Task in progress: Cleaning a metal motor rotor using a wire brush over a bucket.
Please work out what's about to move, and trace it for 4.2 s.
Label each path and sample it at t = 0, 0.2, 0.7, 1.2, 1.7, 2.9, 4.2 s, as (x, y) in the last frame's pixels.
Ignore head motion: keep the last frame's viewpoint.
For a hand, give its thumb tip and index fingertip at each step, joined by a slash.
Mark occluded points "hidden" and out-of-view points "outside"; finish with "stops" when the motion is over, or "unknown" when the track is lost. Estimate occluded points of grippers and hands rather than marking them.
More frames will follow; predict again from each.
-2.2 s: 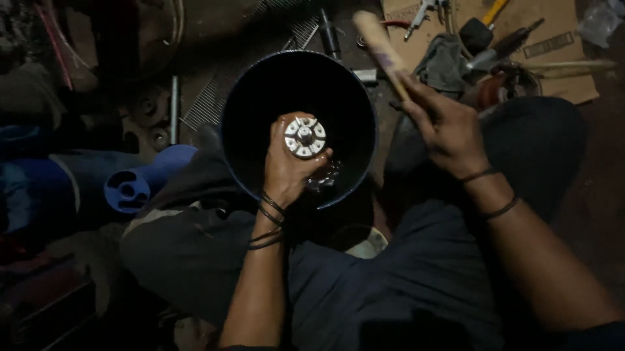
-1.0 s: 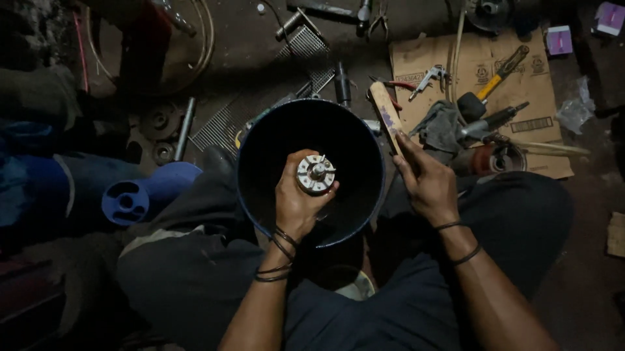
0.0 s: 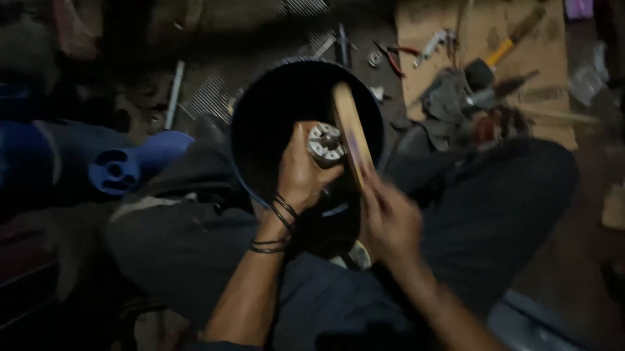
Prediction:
metal motor rotor: (325, 144) (323, 147) (333, 142) (338, 157) (331, 143) (317, 142) (329, 145)
wooden-handled wire brush: (353, 135) (365, 135) (372, 169) (362, 121) (341, 87) (366, 187) (376, 147)
left hand: (342, 166)/(319, 124) (342, 163)/(322, 125) (345, 171)/(330, 132) (355, 171)/(336, 128) (347, 171)/(325, 131) (335, 156)/(309, 122) (342, 166)/(320, 132)
right hand: (363, 186)/(364, 166) (374, 184)/(373, 162) (387, 215)/(388, 195) (369, 177)/(372, 163) (365, 142)/(367, 126) (389, 237)/(389, 202) (378, 196)/(382, 169)

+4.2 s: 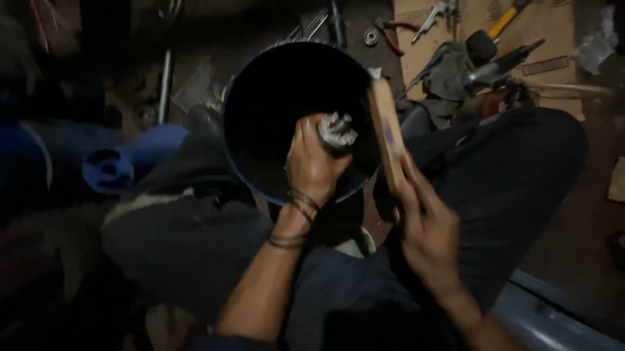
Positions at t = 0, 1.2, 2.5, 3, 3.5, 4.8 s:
metal motor rotor: (336, 135) (324, 134) (337, 119) (341, 133) (335, 139) (355, 134)
wooden-handled wire brush: (388, 135) (439, 63) (379, 128) (365, 83) (382, 130) (412, 143)
left hand: (350, 156)/(326, 122) (349, 146)/(323, 116) (351, 146)/(323, 108) (355, 163)/(329, 125) (358, 151)/(326, 117) (369, 164)/(344, 123)
right hand: (393, 185)/(395, 157) (439, 113)/(452, 84) (396, 185)/(394, 158) (383, 148)/(383, 124) (398, 173)/(398, 143) (414, 194)/(418, 166)

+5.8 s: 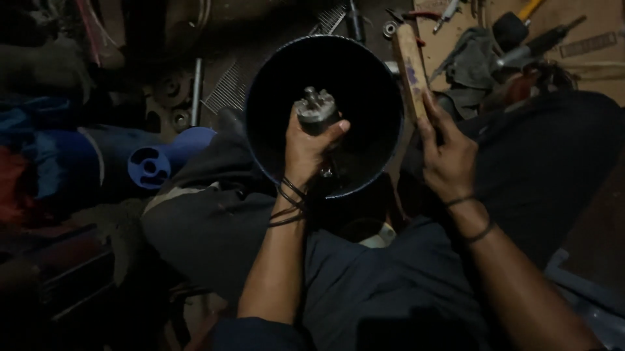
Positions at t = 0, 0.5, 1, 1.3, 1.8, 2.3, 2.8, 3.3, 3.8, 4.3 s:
metal motor rotor: (317, 116) (323, 124) (334, 121) (335, 140) (346, 128) (338, 115) (326, 133) (332, 134) (301, 117) (329, 134)
wooden-handled wire brush: (413, 76) (386, 151) (383, 134) (379, 124) (379, 131) (361, 86) (353, 122) (394, 139) outside outside
left hand: (352, 126)/(323, 107) (352, 137)/(318, 103) (360, 147)/(329, 112) (366, 148)/(337, 114) (366, 152)/(337, 115) (366, 142)/(336, 107) (358, 151)/(335, 115) (351, 151)/(332, 111) (335, 131)/(305, 99) (352, 146)/(319, 107)
right hand: (421, 118)/(424, 90) (409, 196)/(405, 165) (399, 177)/(396, 151) (396, 165)/(394, 147) (392, 177)/(391, 153) (384, 147)/(382, 123) (403, 155)/(386, 131) (449, 177)/(425, 147) (481, 30)/outside (483, 19)/outside

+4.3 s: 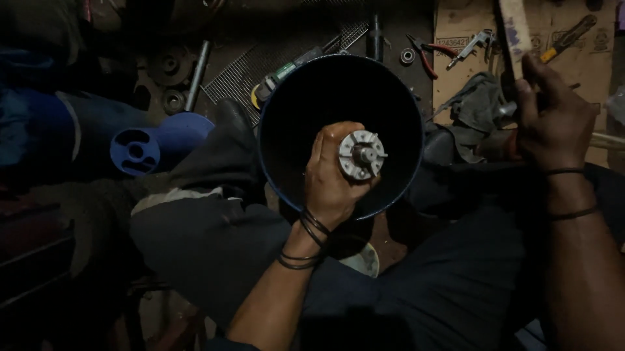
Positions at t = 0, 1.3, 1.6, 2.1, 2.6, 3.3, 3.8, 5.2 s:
metal motor rotor: (359, 156) (305, 150) (313, 151) (325, 156) (327, 160) (331, 163) (330, 161) (335, 171)
wooden-handled wire brush: (515, 37) (505, 39) (500, 37) stops
left hand: (377, 173)/(359, 127) (297, 131)/(307, 127) (289, 131)/(306, 122) (309, 132)/(327, 128) (279, 132)/(334, 133) (282, 132)/(349, 137) (277, 132)/(344, 135) (286, 139)/(358, 147)
right hand: (524, 84)/(533, 58) (513, 85)/(525, 56) (508, 83)/(520, 56) stops

